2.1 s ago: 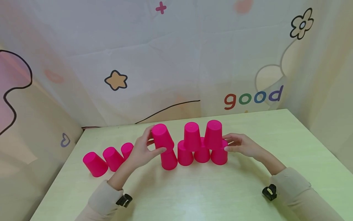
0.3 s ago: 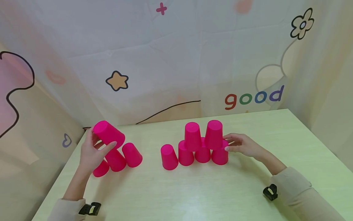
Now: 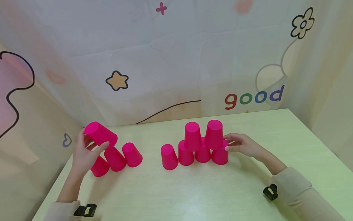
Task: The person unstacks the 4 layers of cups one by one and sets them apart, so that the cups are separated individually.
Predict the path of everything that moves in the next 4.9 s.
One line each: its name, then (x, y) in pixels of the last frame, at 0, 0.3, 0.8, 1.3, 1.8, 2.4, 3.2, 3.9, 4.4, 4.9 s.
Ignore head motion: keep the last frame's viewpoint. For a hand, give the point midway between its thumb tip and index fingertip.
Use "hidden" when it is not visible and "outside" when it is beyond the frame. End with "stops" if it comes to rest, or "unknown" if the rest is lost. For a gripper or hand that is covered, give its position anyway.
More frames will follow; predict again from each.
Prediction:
pink plastic cup: (101, 135) (92, 136) (78, 142) (68, 150) (72, 164) (80, 175) stops
left hand: (108, 133) (100, 133) (86, 140) (76, 146) (81, 158) (87, 167) (87, 150) (106, 140) (126, 136) (145, 131)

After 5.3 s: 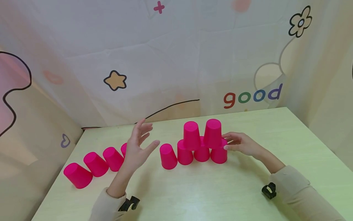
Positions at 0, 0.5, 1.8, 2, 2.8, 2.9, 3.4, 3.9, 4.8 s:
pink plastic cup: (191, 136) (191, 136) (191, 134) (187, 132) (158, 137) (154, 139) (136, 153) (116, 165) (93, 176)
left hand: (156, 129) (173, 129) (195, 130) (191, 129) (163, 133) (159, 135) (142, 147) (123, 157) (101, 167)

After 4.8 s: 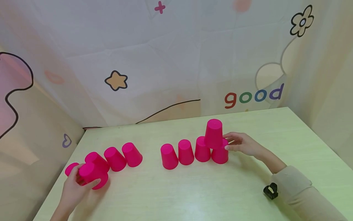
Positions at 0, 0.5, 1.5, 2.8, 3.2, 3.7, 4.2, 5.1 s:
left hand: (102, 167) (101, 170) (100, 154) (150, 141) (166, 138) (187, 135) (205, 131) (214, 129)

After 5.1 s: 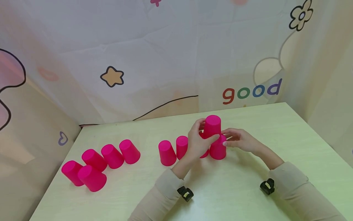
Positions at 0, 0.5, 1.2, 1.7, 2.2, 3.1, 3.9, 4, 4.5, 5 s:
pink plastic cup: (212, 128) (208, 127) (189, 133) (173, 142) (147, 151) (124, 161) (127, 166) (122, 165) stops
left hand: (212, 125) (207, 124) (191, 130) (175, 138) (150, 146) (128, 155) (127, 152) (127, 150) (139, 145) (157, 143)

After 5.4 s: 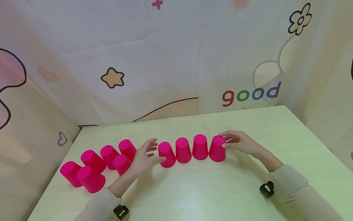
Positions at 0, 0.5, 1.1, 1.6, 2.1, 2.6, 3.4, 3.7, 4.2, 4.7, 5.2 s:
pink plastic cup: (167, 154) (167, 155) (164, 155) (152, 155) (135, 157) (116, 162) (98, 172) (100, 176) (107, 178) stops
left hand: (164, 145) (170, 147) (168, 147) (156, 147) (140, 148) (121, 151) (102, 159) (105, 163) (112, 167) (109, 161) (114, 152)

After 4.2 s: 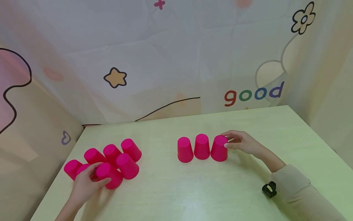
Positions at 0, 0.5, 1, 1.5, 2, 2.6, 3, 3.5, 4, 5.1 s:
pink plastic cup: (185, 150) (185, 150) (185, 150) (185, 150) (185, 150) (185, 149) (185, 150) (165, 146) (153, 146) (147, 142)
left hand: (114, 166) (111, 160) (117, 151) (146, 144) (170, 141) (186, 142) (186, 142) (167, 139) (156, 139) (173, 130)

